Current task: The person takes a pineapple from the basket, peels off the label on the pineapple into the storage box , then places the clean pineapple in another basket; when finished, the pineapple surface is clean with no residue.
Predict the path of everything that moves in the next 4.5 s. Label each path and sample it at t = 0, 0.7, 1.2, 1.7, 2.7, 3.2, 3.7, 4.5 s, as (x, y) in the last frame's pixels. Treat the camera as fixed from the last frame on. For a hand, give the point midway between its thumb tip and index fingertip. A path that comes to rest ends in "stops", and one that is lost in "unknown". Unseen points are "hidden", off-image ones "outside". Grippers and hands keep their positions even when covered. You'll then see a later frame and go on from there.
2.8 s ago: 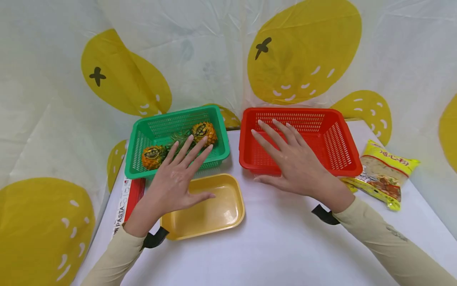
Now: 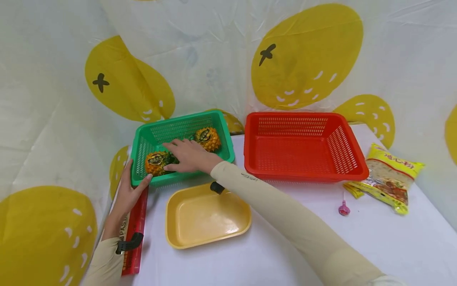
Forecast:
small pineapple: (159, 163) (159, 163) (161, 163) (163, 163) (161, 160) (161, 158) (171, 155) (189, 155)
round black and gold label: (156, 159) (156, 159) (156, 159) (156, 159) (153, 157) (152, 154) (159, 151) (176, 151)
right hand: (166, 156) (166, 160) (167, 162) (167, 162) (165, 160) (164, 157) (172, 154) (189, 156)

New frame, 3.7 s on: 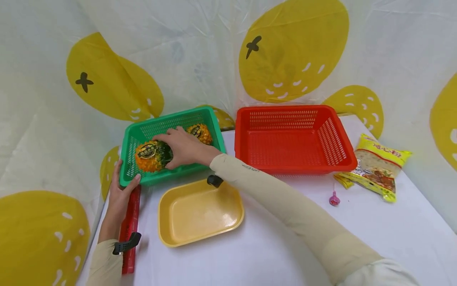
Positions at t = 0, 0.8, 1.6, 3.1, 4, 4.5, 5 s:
small pineapple: (156, 156) (171, 155) (210, 174) (274, 196) stops
round black and gold label: (147, 151) (163, 150) (201, 170) (269, 190) stops
left hand: (131, 167) (131, 167) (131, 168) (131, 168) (133, 171) (146, 167) (182, 167)
right hand: (162, 154) (178, 155) (216, 174) (282, 196) (281, 198) stops

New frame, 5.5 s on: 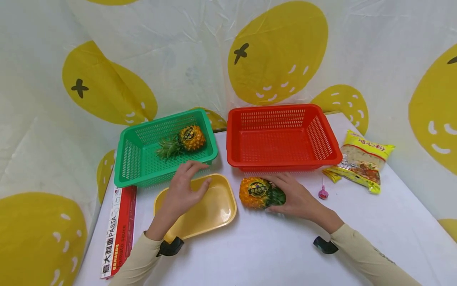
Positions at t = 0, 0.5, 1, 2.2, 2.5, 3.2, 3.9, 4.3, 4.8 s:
round black and gold label: (257, 189) (257, 189) (257, 189) (260, 188) (257, 190) (232, 192) (215, 209) stops
left hand: (214, 175) (244, 187) (256, 190) (265, 188) (262, 188) (236, 190) (217, 205) (214, 206) (209, 199)

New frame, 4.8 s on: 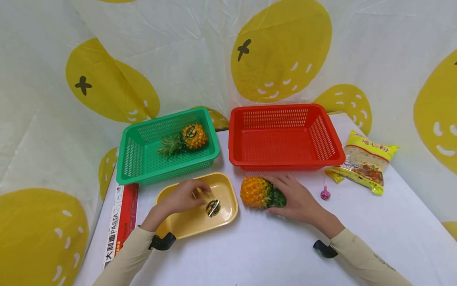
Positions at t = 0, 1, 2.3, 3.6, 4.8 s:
small pineapple: (261, 193) (261, 193) (258, 153) (254, 129) (251, 132)
left hand: (211, 198) (155, 162) (131, 163) stops
right hand: (269, 195) (269, 194) (271, 156) (264, 128) (258, 129)

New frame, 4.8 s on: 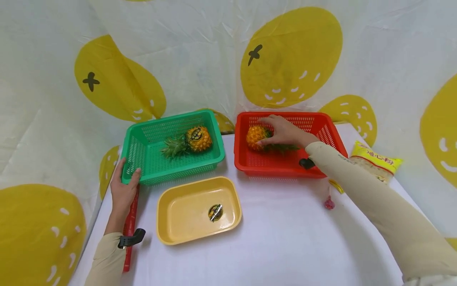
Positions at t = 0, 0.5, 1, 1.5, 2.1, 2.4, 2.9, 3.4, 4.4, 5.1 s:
small pineapple: (193, 141) (193, 141) (193, 141) (193, 141) (193, 141) (193, 141) (191, 141) (189, 133) (234, 162) (290, 194)
round black and gold label: (196, 134) (196, 134) (196, 134) (196, 134) (196, 134) (196, 134) (194, 136) (194, 129) (245, 158) (302, 192)
right hand: (264, 134) (244, 131) (207, 130) (194, 128) (193, 136) (196, 138) (196, 140) (196, 133) (242, 163) (299, 195)

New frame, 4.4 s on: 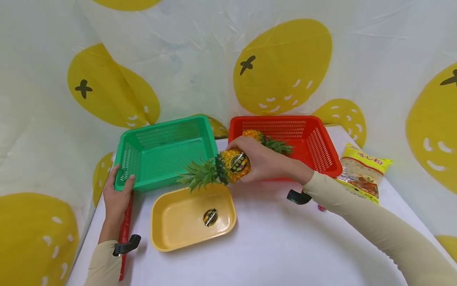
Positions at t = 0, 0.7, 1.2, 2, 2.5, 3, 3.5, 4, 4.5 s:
small pineapple: (228, 166) (283, 196) (284, 202) (286, 202) (285, 203) (289, 204) (289, 205) (290, 206) (286, 203)
round black and gold label: (239, 162) (294, 194) (293, 201) (292, 201) (292, 201) (292, 201) (293, 201) (292, 202) (250, 192)
left hand: (127, 170) (127, 171) (127, 170) (151, 161) (245, 174) (288, 192) (296, 199) (294, 200) (269, 198)
right hand: (236, 167) (292, 197) (291, 203) stops

